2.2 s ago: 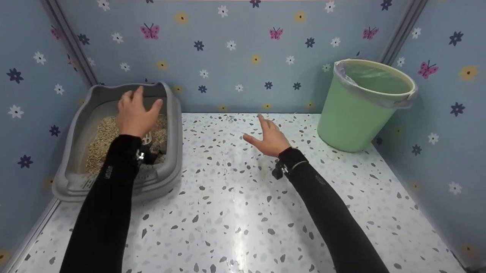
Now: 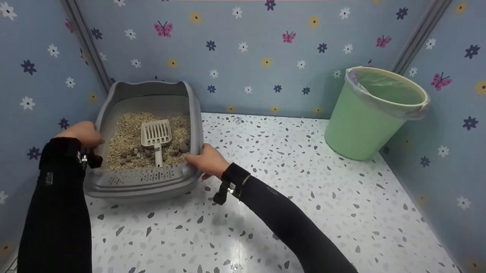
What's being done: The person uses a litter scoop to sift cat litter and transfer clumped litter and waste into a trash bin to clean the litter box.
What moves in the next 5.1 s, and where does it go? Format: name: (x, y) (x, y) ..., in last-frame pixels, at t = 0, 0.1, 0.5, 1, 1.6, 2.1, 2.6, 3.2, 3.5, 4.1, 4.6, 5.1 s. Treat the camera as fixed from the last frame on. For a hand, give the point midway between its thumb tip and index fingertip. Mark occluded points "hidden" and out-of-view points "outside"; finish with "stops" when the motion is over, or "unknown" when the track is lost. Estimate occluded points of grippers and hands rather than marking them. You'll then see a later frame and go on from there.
gray litter box: (147, 141) (152, 141) (181, 142) (206, 143) (221, 143) (230, 143) (239, 143) (245, 143) stops
white slotted litter scoop: (156, 138) (156, 138) (156, 138) (156, 138) (156, 138) (156, 138) (156, 138) (156, 138) (156, 138) (156, 138) (243, 139) (242, 139)
right hand: (186, 152) (193, 151) (224, 151) (249, 152) (262, 152) (271, 153) (281, 153) (287, 155) (288, 151) (253, 145) (244, 156) (246, 159)

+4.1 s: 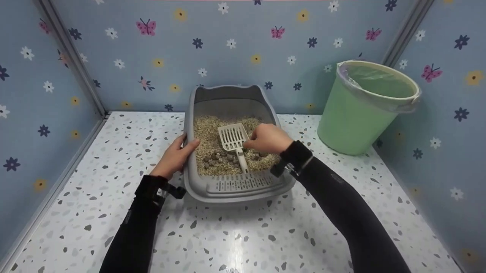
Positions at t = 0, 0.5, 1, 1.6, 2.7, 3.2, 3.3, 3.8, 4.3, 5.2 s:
white slotted litter scoop: (235, 142) (234, 141) (234, 141) (233, 140) (240, 137) (259, 150) (259, 150) (265, 154) (255, 150) (241, 146)
right hand: (244, 145) (236, 156) (238, 160) (239, 158) (251, 132) (270, 131) (271, 129) (266, 131) unknown

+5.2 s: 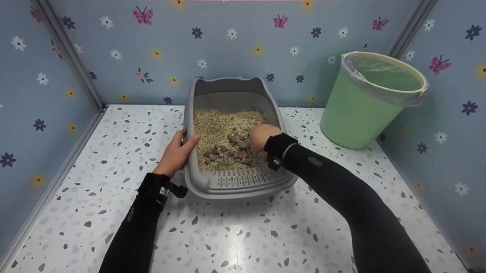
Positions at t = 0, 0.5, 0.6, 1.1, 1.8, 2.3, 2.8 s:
white slotted litter scoop: (243, 140) (240, 135) (238, 133) (235, 126) (237, 113) (238, 108) (241, 107)
right hand: (253, 140) (247, 138) (245, 137) (241, 134) (239, 125) (242, 120) (245, 120)

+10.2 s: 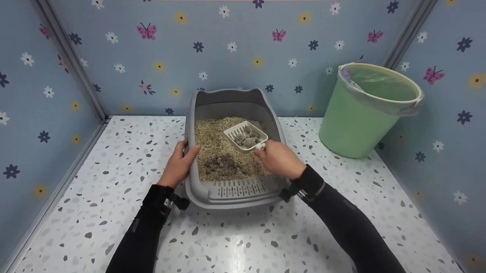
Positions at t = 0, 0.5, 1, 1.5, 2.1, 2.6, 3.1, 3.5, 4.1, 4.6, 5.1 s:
white slotted litter scoop: (248, 138) (255, 129) (273, 115) (316, 88) (363, 77) (372, 80) (375, 79) (375, 79) (366, 76) (372, 64) (287, 103)
right hand: (254, 146) (259, 144) (279, 127) (320, 102) (362, 90) (373, 92) (377, 91) (378, 93) (378, 86) (380, 83) (297, 110)

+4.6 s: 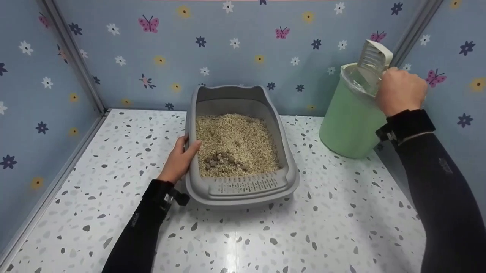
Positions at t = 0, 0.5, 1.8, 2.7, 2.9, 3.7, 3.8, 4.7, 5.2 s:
white slotted litter scoop: (375, 64) (290, 101) (269, 162) (223, 155) (221, 152) (213, 147) (213, 147) (217, 135) (219, 128)
right hand: (383, 84) (299, 108) (271, 145) (235, 154) (230, 152) (221, 149) (221, 149) unknown

